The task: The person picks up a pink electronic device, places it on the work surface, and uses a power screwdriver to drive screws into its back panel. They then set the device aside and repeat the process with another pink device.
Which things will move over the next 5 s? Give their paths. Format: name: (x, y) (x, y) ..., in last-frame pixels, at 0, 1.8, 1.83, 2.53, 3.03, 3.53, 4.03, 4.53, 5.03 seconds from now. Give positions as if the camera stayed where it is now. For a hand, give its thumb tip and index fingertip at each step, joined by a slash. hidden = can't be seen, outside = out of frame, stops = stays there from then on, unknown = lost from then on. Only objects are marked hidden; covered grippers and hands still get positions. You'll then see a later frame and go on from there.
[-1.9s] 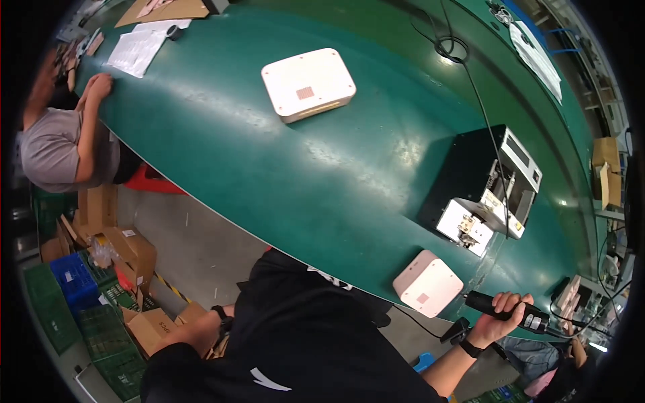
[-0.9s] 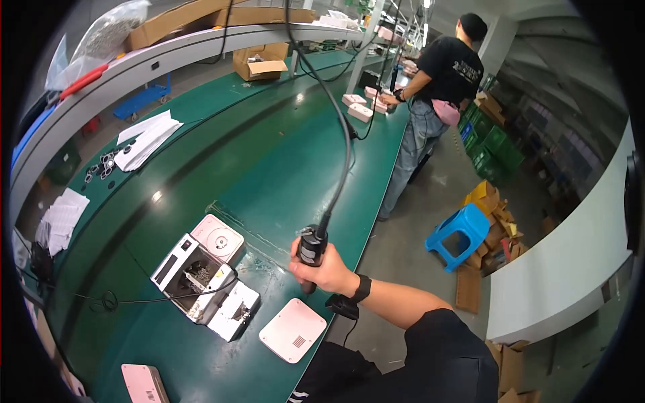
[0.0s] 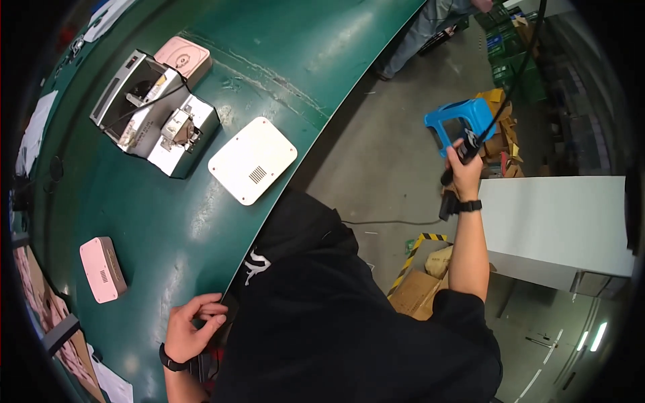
black electric screwdriver: (463, 157) (274, 32) (272, 34) (262, 40) (162, 18) (179, 43) (240, 41) (241, 55) (182, 46)
pink rectangular electronic device: (252, 160) (254, 170) (254, 170) (236, 168) stops
left hand: (222, 318)/(218, 298) (257, 222)/(234, 160) (257, 222)/(234, 160) (246, 216)/(217, 165) (239, 215)/(214, 170) stops
right hand: (450, 146)/(454, 143) (244, 42)/(254, 33) (242, 45)/(253, 34) (235, 52)/(243, 38) (137, 16)/(140, 19) (154, 48)/(159, 44) (218, 36)/(218, 33) (224, 52)/(226, 46) (162, 29)/(162, 31)

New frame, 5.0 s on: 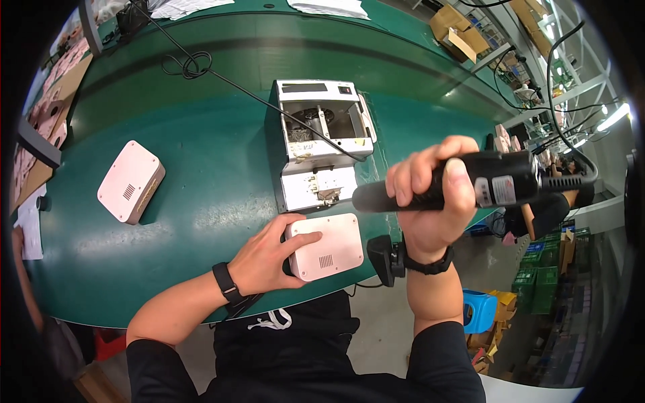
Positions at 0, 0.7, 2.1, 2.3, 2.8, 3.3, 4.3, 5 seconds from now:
black electric screwdriver: (445, 185) (426, 192) (393, 208) (379, 210) (421, 195) (445, 215) (449, 240) (435, 252)
right hand: (450, 160)/(440, 151) (421, 171)/(413, 163) (389, 198)/(380, 173) (362, 200)/(363, 178) (428, 173)/(415, 160) (458, 188)/(441, 179) (457, 227)/(446, 215) (408, 244)/(416, 236)

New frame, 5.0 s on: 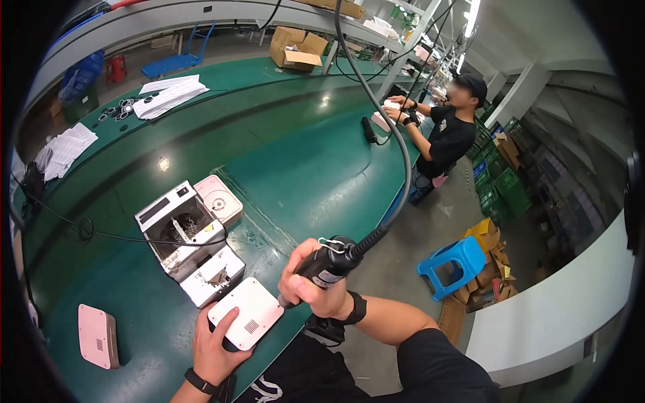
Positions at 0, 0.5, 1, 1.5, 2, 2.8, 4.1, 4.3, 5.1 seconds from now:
black electric screwdriver: (321, 270) (285, 242) (242, 245) (286, 301) (286, 309) (249, 313) (248, 346) (316, 286) (324, 261)
pink rectangular electronic device: (246, 313) (246, 305) (251, 312) (251, 308) (248, 310) (253, 302) (250, 304) (244, 330) (150, 177)
left hand: (248, 350)/(235, 314) (246, 342)/(234, 301) (248, 345)/(235, 307) (249, 344)/(236, 306) (248, 344)/(234, 306) (249, 339)/(235, 305) (250, 340)/(237, 304) (248, 363)/(230, 325) (125, 296)/(99, 274)
right hand: (289, 280)/(294, 267) (275, 218)/(266, 217) (226, 222)/(219, 221) (280, 292)/(270, 278) (275, 310)/(274, 290) (248, 291)/(231, 279) (231, 357)/(237, 322) (327, 262)/(306, 251) (312, 249)/(313, 245)

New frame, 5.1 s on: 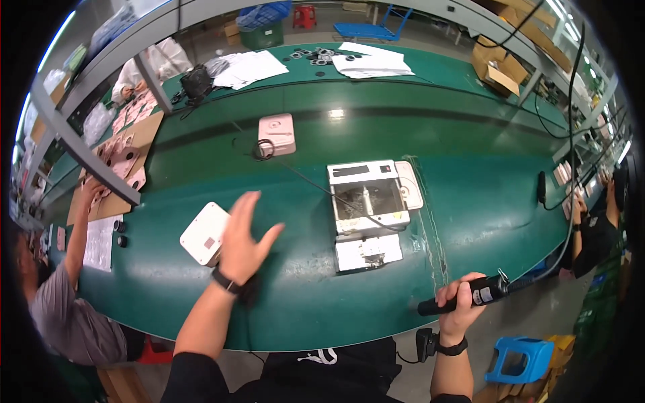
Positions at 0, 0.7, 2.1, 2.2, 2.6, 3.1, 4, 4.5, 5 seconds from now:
black electric screwdriver: (464, 296) (460, 299) (448, 291) (468, 299) (435, 238) (448, 257) (447, 261) (433, 251) (429, 265)
pink rectangular electronic device: (207, 234) (280, 304) (356, 311) (365, 308) (355, 305) (356, 302) (362, 302) stops
left hand: (270, 223)/(253, 193) (272, 326)/(278, 294) (329, 335)/(344, 306) (336, 332)/(354, 303) (331, 329)/(351, 299) (332, 329)/(350, 297) (335, 329)/(355, 296) stops
right hand: (462, 281)/(464, 278) (445, 290)/(453, 286) (424, 288)/(438, 278) (465, 284)/(463, 274) (441, 208)/(425, 203) (447, 235)/(437, 231) (446, 244)/(442, 237) (434, 230)/(424, 220) (428, 251)/(422, 240)

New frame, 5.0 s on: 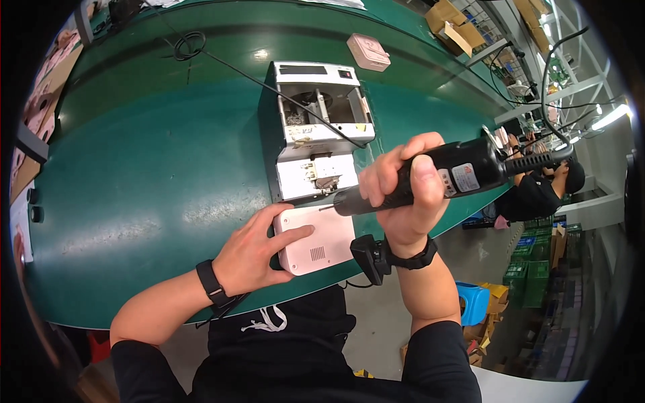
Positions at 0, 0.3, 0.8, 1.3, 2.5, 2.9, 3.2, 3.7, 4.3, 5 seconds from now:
black electric screwdriver: (420, 179) (419, 180) (425, 162) (360, 176) (459, 182) (427, 137) (405, 129) (451, 222) (443, 241) (445, 239)
pink rectangular electronic device: (314, 239) (316, 236) (316, 236) (287, 250) (311, 236) (304, 235) (299, 236) (297, 231) (275, 242) (301, 234)
left hand: (288, 274)/(311, 230) (288, 275)/(312, 230) (290, 272)/(311, 228) (282, 271)/(295, 230) (281, 273)/(305, 231) (277, 274)/(298, 230) (273, 272)/(287, 232) (271, 269)/(285, 223) (270, 269)/(285, 225) (278, 267)/(297, 225)
right hand: (422, 160)/(408, 149) (414, 162)/(403, 152) (429, 132)/(409, 123) (298, 183)/(315, 167) (470, 164)/(444, 144) (433, 106)/(409, 98) (387, 113)/(380, 122) (430, 212)/(423, 221) (425, 257)/(423, 243) (476, 228)/(448, 209)

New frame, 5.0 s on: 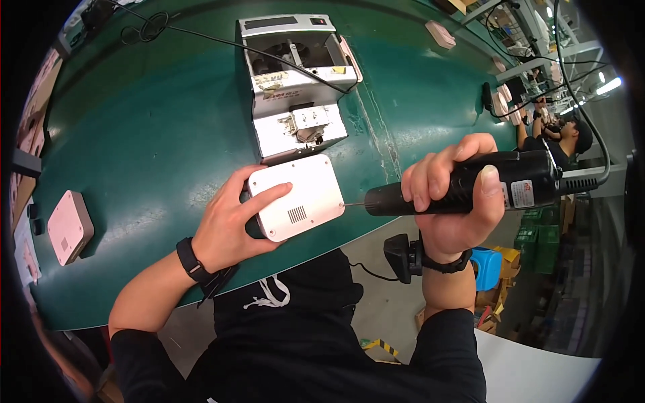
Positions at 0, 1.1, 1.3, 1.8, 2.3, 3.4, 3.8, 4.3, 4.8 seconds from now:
black electric screwdriver: (462, 187) (421, 66) (443, 128) (420, 219) (419, 185) (343, 259) (344, 262) (439, 176) (431, 185)
pink rectangular electronic device: (296, 197) (297, 198) (296, 196) (298, 197) (295, 197) (298, 192) (298, 192) (143, 194) (152, 145)
left hand: (275, 237)/(290, 187) (276, 239)/(292, 187) (275, 237)/(291, 186) (278, 237)/(294, 187) (277, 236)/(292, 186) (287, 232)/(295, 183) (292, 231)/(297, 185) (160, 238)/(130, 184) (118, 150)/(144, 152)
right hand: (497, 173)/(462, 152) (437, 29)/(397, 31) (474, 86)/(425, 79) (462, 215)/(420, 177) (453, 174)/(413, 147) (354, 307)/(350, 203) (359, 293)/(343, 208) (452, 150)/(443, 142) (438, 167)/(433, 157)

